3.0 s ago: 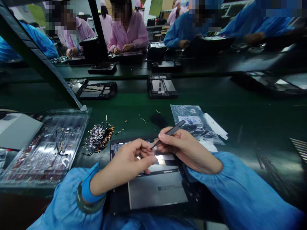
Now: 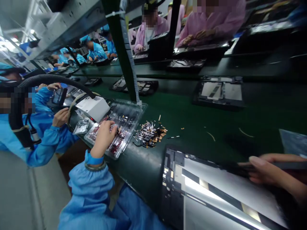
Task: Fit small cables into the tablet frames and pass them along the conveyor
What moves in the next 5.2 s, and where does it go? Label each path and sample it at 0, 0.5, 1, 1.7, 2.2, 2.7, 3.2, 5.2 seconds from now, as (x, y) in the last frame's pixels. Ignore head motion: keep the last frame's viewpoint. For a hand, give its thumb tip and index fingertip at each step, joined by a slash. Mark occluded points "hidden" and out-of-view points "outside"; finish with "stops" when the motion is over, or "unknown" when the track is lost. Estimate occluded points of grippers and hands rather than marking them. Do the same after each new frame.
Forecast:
black tweezers: hidden hidden outside (223, 175) (219, 166) (276, 205) (246, 184) (242, 200)
small black cable with adhesive strip: hidden hidden (117, 123) (200, 174) (204, 156) (204, 144) (206, 144) (231, 170)
left hand: (116, 126)/(115, 125) (125, 129)/(124, 130) (122, 122)/(121, 120) (182, 164)/(194, 171) (211, 168)/(210, 171) (210, 158)/(208, 161) (204, 160)/(200, 154) unknown

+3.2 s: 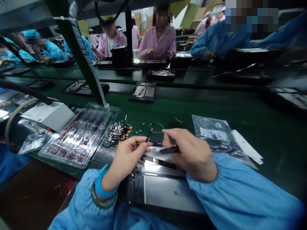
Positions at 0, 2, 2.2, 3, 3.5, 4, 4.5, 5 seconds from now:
black tweezers: (169, 150) (174, 164) (173, 163) (186, 168) (186, 169) (195, 171) (196, 159) (193, 156)
small black cable with adhesive strip: (150, 132) (168, 146) (167, 146) (174, 146) (174, 146) (177, 146) stops
right hand: (166, 140)/(158, 136) (179, 157)/(173, 149) (179, 154)/(172, 148) (199, 157)/(182, 152) (197, 156)/(182, 151) (213, 162)/(191, 152) (195, 151)/(188, 153) (192, 153)/(189, 154)

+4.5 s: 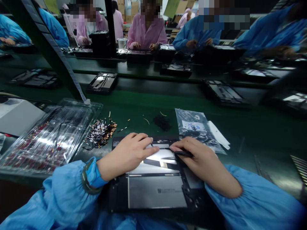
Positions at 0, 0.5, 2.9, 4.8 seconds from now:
black tweezers: (178, 154) (176, 151) (210, 130) hidden
black tablet frame with silver panels: hidden hidden (153, 148) (150, 174)
left hand: (146, 150)/(158, 148) (146, 150)/(157, 148) (95, 125)/(95, 116) (103, 133)/(106, 131)
right hand: (177, 146)/(171, 149) (174, 148)/(172, 149) (182, 134)/(178, 125) (198, 130)/(196, 134)

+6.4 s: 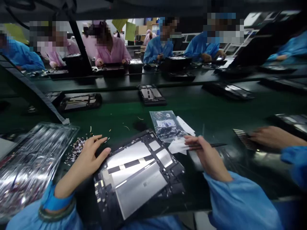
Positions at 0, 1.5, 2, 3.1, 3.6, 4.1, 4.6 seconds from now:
black tweezers: (206, 147) (194, 143) (198, 142) (197, 141) (201, 141) (151, 138) (150, 134)
black tablet frame with silver panels: (137, 176) (137, 180) (138, 181) (140, 180) (141, 180) stops
left hand: (109, 148)/(107, 140) (133, 144)/(134, 142) (133, 143)/(134, 143) (132, 143)/(134, 143) (133, 144)/(136, 139) (143, 162)/(138, 159) (130, 156)/(129, 152)
right hand: (198, 135)/(186, 142) (180, 139)/(181, 140) (183, 138)/(185, 138) (182, 138)/(185, 137) (181, 138)/(184, 138) (142, 140)/(145, 144) (139, 135)/(143, 140)

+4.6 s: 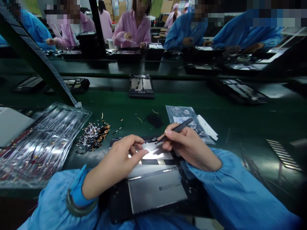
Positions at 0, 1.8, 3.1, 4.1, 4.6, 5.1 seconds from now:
black tweezers: (175, 130) (153, 162) (149, 148) (155, 142) (157, 158) (154, 163)
small black cable with adhesive strip: hidden (104, 132) (130, 144) (141, 154) (149, 143) (149, 145)
left hand: (147, 151)/(145, 146) (99, 143)/(103, 140) (132, 149)/(130, 144) (103, 150)/(104, 152) unknown
right hand: (162, 130)/(164, 135) (148, 154)/(136, 150) (135, 142)/(132, 143) (137, 143)/(141, 153) (159, 146)/(153, 146) (163, 149)/(154, 145)

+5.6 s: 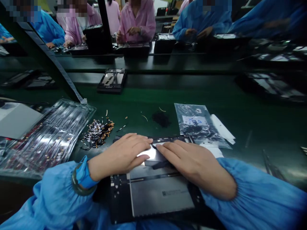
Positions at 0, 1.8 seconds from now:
black tweezers: (161, 165) (233, 176)
black tablet frame with silver panels: (154, 179) (102, 114)
left hand: (147, 157)/(153, 151) (140, 148)/(134, 158)
right hand: (171, 151)/(161, 149) (204, 171)/(192, 161)

